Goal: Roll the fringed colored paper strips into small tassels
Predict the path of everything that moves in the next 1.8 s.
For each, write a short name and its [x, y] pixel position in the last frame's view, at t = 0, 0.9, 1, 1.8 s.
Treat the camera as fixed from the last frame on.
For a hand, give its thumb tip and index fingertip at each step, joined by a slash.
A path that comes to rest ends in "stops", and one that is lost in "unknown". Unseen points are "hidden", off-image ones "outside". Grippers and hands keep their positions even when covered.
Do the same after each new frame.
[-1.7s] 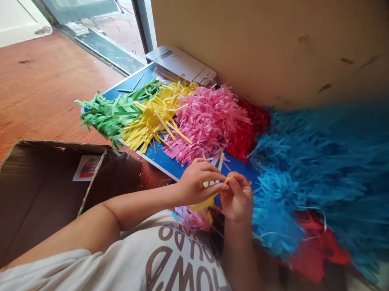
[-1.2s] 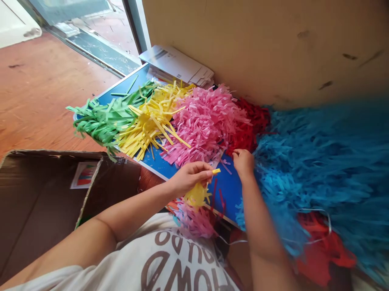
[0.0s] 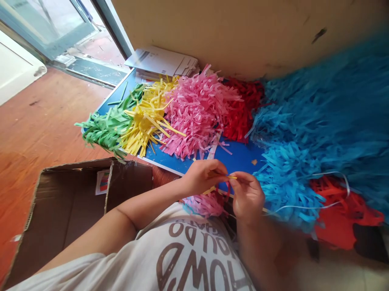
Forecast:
yellow paper tassel: [211, 189] [227, 187] [226, 187] [215, 187]
thin white ribbon: [301, 207] [301, 207] [301, 207] [269, 213]
left hand: [230, 179]/[227, 175] [235, 181]/[235, 180] [233, 181]/[232, 181] [234, 175]/[227, 174]
right hand: [232, 179]/[235, 174] [235, 184]/[236, 179] [236, 185]/[236, 178] [301, 187]/[294, 190]

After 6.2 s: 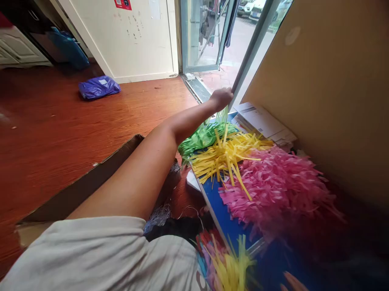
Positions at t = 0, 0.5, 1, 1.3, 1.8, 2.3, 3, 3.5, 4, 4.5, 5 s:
light green fringed paper strip: [222, 118] [374, 164] [316, 259] outside [291, 271] [289, 269] [291, 273] outside [296, 276] [296, 267] [292, 265]
left hand: [226, 97]/[228, 101] outside/[375, 143] [299, 241]/[302, 241] [284, 280]/[288, 274] [267, 249]/[267, 249] [281, 250]/[273, 244] [285, 249]/[271, 238] [282, 287]/[288, 273] [283, 262]/[287, 264] [287, 252]/[278, 244] [289, 250]/[275, 236]

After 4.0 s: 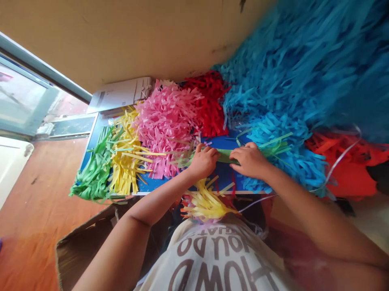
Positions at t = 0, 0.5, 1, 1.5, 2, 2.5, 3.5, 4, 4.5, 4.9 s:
light green fringed paper strip: [225, 156] [223, 151] [223, 152] [220, 151] [220, 152] [220, 153] [216, 151] [218, 155] stops
left hand: [215, 160]/[220, 156] [212, 152]/[209, 154] [213, 149]/[206, 152] [214, 156]/[214, 154] [209, 153]/[209, 155] [208, 154]/[206, 155] [213, 155]/[211, 157] [208, 158]/[209, 158] [207, 155]/[206, 156] [213, 158]/[212, 159]
right hand: [231, 162]/[232, 160] [234, 152]/[234, 154] [233, 151]/[237, 153] [227, 153]/[227, 156] [229, 151]/[230, 154] [232, 149]/[235, 152] [220, 151]/[223, 155] [226, 153]/[226, 155] [228, 152]/[231, 154] [221, 153]/[223, 157]

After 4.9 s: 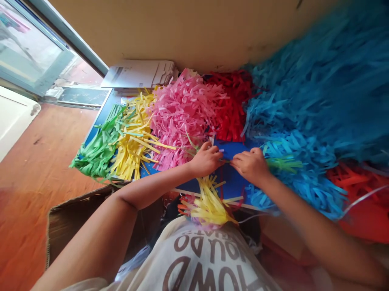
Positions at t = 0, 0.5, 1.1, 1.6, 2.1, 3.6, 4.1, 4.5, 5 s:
light green fringed paper strip: [227, 161] [232, 206] [216, 232] [187, 194] [197, 220] outside outside outside outside
thin white ribbon: [255, 216] [255, 216] [255, 216] [255, 216] [255, 216] [303, 229] [301, 228] [287, 194] [298, 187]
left hand: [223, 163]/[221, 163] [224, 183]/[231, 182] [231, 211]/[234, 201] [190, 161]/[192, 165] [213, 203]/[216, 197] outside outside outside outside/[225, 274]
right hand: [233, 160]/[233, 164] [233, 185]/[229, 186] [236, 198]/[238, 187] [258, 139]/[257, 143] [239, 176]/[241, 169] outside outside [360, 223]/[357, 214] outside

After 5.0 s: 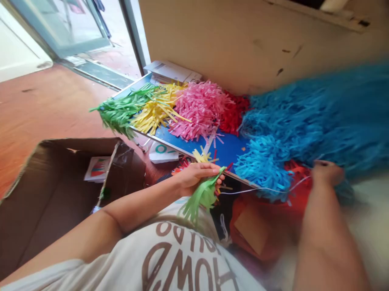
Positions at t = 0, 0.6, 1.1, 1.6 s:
light green fringed paper strip: [202, 195] [196, 199] stops
thin white ribbon: [267, 189] [224, 192] [223, 185] [220, 187]
left hand: [223, 173]/[221, 172] [215, 178]/[213, 178] [212, 180]/[210, 180] [213, 181]/[213, 179]
right hand: [318, 156]/[320, 164] [221, 188]/[220, 191] [226, 188]/[224, 190] [221, 186]/[220, 189]

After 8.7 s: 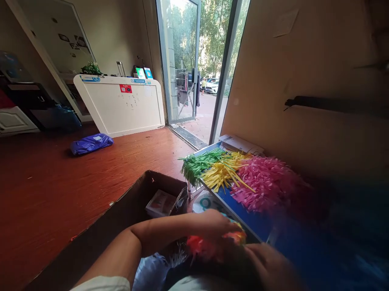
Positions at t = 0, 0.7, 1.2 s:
yellow paper tassel: [236, 236] outside outside
light green fringed paper strip: [236, 257] outside outside
multicolored bunch of strung tassels: [210, 244] [328, 280] outside
thin white ribbon: hidden [309, 205] [313, 241]
left hand: [229, 246]/[237, 235] [285, 191]/[286, 192] [318, 227]/[319, 234]
right hand: [249, 249]/[246, 253] outside outside

